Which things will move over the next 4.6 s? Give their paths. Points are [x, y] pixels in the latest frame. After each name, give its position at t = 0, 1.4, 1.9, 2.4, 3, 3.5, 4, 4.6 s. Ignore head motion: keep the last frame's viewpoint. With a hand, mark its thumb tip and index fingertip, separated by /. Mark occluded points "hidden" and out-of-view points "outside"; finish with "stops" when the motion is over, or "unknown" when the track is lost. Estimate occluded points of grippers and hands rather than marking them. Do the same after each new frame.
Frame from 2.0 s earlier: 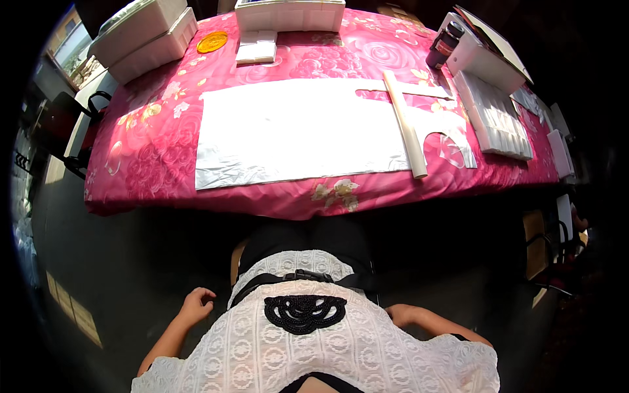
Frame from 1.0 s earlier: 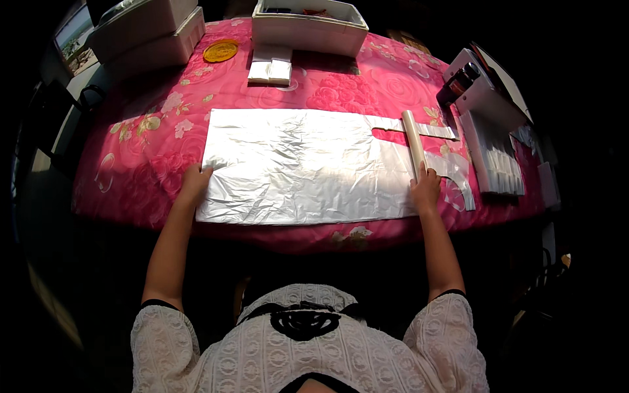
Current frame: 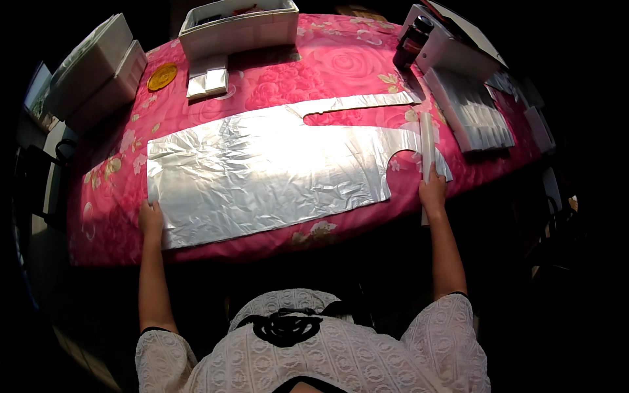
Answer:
cream plastic tube: [429, 167] [297, 184] [300, 184] [300, 182] [308, 184] stops
thin translucent plastic bag: [280, 177] [280, 177] [280, 172] [275, 180] [247, 189] [251, 186] [257, 183] [259, 173]
left hand: [156, 201]/[149, 203] [308, 207]/[302, 171] [314, 205]/[307, 171] [300, 183]/[304, 185] [167, 200]/[168, 197] [285, 183]/[287, 156] [300, 191]/[293, 163] [303, 193]/[295, 164]
right hand: [424, 181]/[435, 162] [414, 145]/[419, 136] [419, 149]/[422, 147] [295, 221]/[292, 204] [318, 237]/[331, 236] [326, 239]/[336, 238] [302, 160]/[315, 171] [401, 87]/[392, 80]

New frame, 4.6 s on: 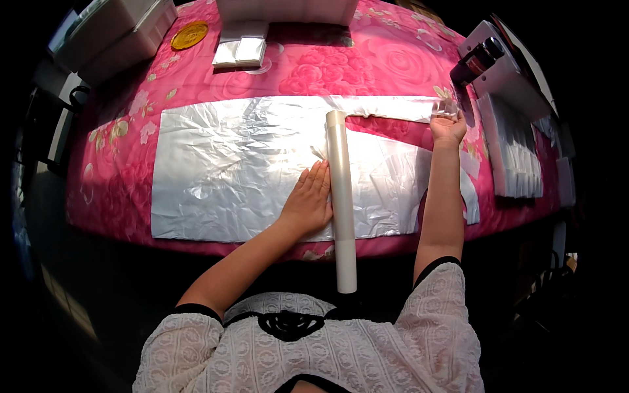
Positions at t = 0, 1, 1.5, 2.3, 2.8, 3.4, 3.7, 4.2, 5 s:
cream plastic tube: [342, 199] [342, 199] [341, 201] [233, 199] [197, 208] [184, 208] [187, 208] [263, 204] [274, 201]
thin translucent plastic bag: [285, 169] [265, 174] [263, 176] [244, 169] [220, 166] [205, 165] [209, 162] [253, 175] [261, 172]
left hand: [329, 202]/[328, 168] [211, 180]/[212, 172] [156, 177]/[148, 164] [189, 260]/[184, 245] [192, 265]/[194, 254] [188, 265]/[194, 255] [190, 267]/[193, 255] [180, 244]/[170, 229] [167, 225]/[159, 215]
right hand: [459, 110]/[452, 99] [261, 202]/[263, 153] [334, 241]/[338, 201] [234, 234]/[214, 209] [189, 228]/[173, 209] [173, 224]/[164, 209] [185, 230]/[171, 204] [262, 238]/[252, 207] [269, 233]/[261, 207]

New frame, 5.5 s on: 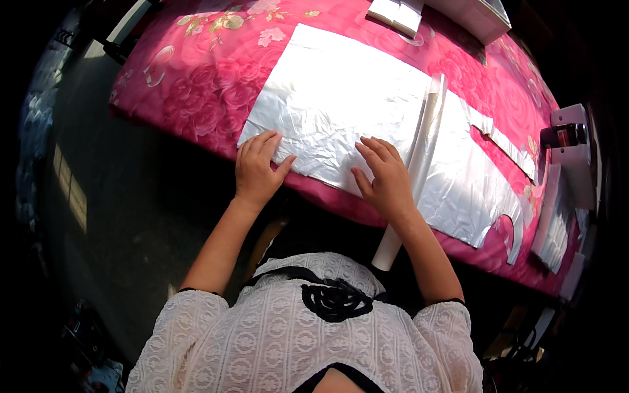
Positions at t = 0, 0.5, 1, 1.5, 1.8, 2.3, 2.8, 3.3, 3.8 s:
cream plastic tube: [415, 181] [415, 181] [473, 208] [483, 212] stops
thin translucent plastic bag: [349, 128] [349, 127] [378, 143] [386, 152] [387, 145] [417, 149] [393, 150] [419, 167] [429, 176]
left hand: [288, 157]/[279, 134] [291, 126]/[284, 115] [291, 128]/[288, 126] [329, 139]/[318, 143] [338, 138]/[319, 140] [296, 126]/[286, 128] [274, 107]/[267, 91] [404, 184]/[394, 176] [414, 188]/[402, 172]
right hand: [358, 168]/[360, 146] [346, 148]/[352, 124] [461, 193]/[486, 182] [347, 170]/[356, 141] [347, 148]/[347, 145] [516, 136]/[514, 138] [539, 188]/[550, 189] [422, 221]/[432, 199] [417, 200]/[434, 183]

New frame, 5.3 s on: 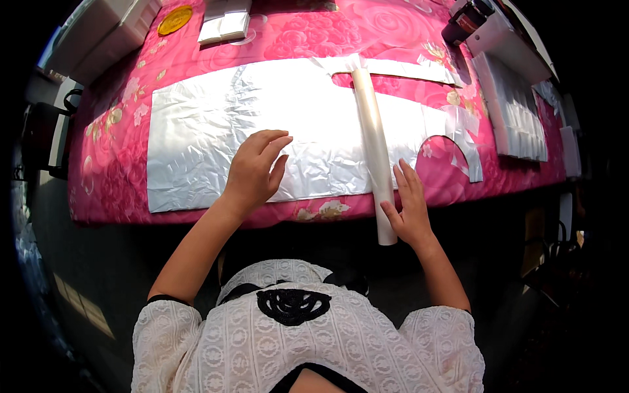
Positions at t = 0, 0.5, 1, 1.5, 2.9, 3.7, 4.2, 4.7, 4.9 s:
cream plastic tube: [376, 155] [353, 158] [242, 171] [180, 184] [210, 154] [213, 156] [228, 152] [232, 178] [230, 206]
thin translucent plastic bag: [314, 138] [304, 132] [237, 143] [173, 151] [206, 114] [215, 125] [231, 109] [236, 137] [239, 169]
left hand: [282, 157]/[289, 139] [291, 170]/[291, 145] [196, 226]/[193, 208] [195, 231]/[190, 224] [234, 240]/[238, 221] [234, 231]/[232, 221] [204, 230]/[241, 220] [212, 212]/[236, 220] [223, 238]/[232, 244]
right hand: [381, 203]/[396, 168] [343, 200]/[332, 164] [274, 190]/[252, 158] [152, 196]/[138, 178] [197, 151]/[200, 138] [233, 196]/[233, 177] [229, 208]/[222, 192] [223, 217]/[228, 206] [258, 142]/[269, 135]

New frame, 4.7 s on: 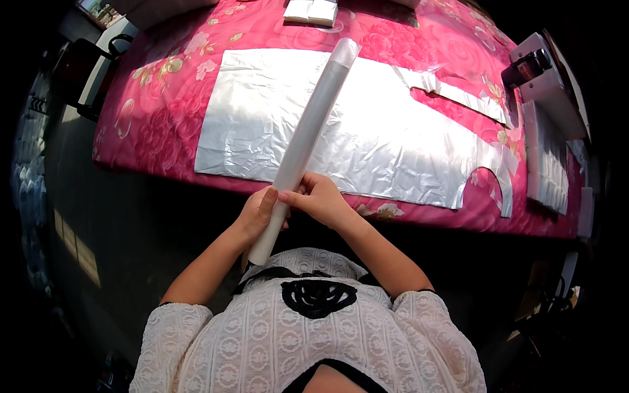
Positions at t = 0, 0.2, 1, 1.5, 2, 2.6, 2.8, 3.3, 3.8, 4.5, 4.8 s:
cream plastic tube: [299, 157] [287, 184] [283, 204] [307, 175] [341, 136] [437, 122] [370, 162] [356, 87] stops
thin translucent plastic bag: [316, 118] [308, 150] [343, 140] [354, 134] [354, 115] [347, 135] [350, 132] [342, 141] [339, 150] [345, 132] [346, 124]
left hand: [276, 186]/[290, 200] [276, 214]/[277, 223] [261, 249]/[262, 244] [265, 191]/[266, 170] [330, 216]/[342, 169] [331, 213]/[342, 171] [332, 211]/[346, 183] [337, 218]/[352, 193] [315, 214]/[339, 197] [326, 141]/[325, 134] [343, 178]/[345, 139]
right hand: [283, 193]/[287, 184] [338, 129]/[341, 126] [390, 91]/[393, 94] [388, 84]/[392, 88] [381, 74]/[384, 72] [435, 140]/[441, 118] [388, 179]/[379, 152] [368, 96]/[359, 76] [353, 193]/[339, 171] [354, 148]/[353, 154] [355, 143]/[353, 154]

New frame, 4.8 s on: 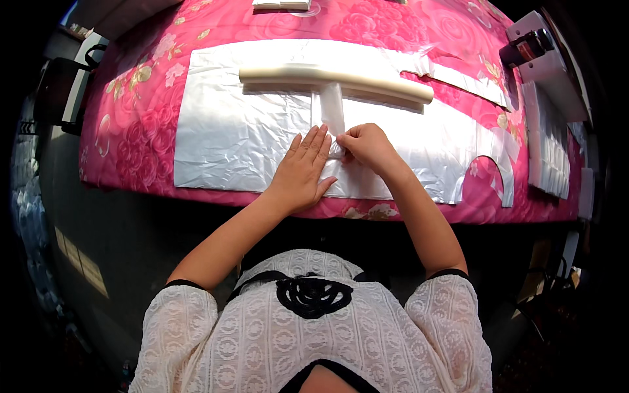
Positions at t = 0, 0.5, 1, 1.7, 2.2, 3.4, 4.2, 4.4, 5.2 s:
cream plastic tube: [339, 79] [339, 79] [339, 79] [339, 79] [339, 79] [339, 79] [339, 79] [337, 79] [365, 142]
thin translucent plastic bag: [330, 118] [329, 120] [334, 137] [326, 137] [326, 138] [299, 147] [330, 21] stops
left hand: [331, 178]/[330, 136] [323, 171]/[327, 139] [316, 172]/[320, 164] [315, 143]/[294, 117] [307, 137]/[305, 107] [276, 219]/[285, 216] [270, 221]/[270, 204] [269, 222]/[271, 206] [365, 186]/[370, 139]
right hand: [341, 138]/[341, 150] [338, 155]/[331, 126] [350, 147]/[338, 140] [339, 138]/[347, 150] [337, 135]/[346, 149] [273, 178]/[279, 140] [357, 30]/[367, 23] [352, 93]/[356, 69] [452, 141]/[462, 124]

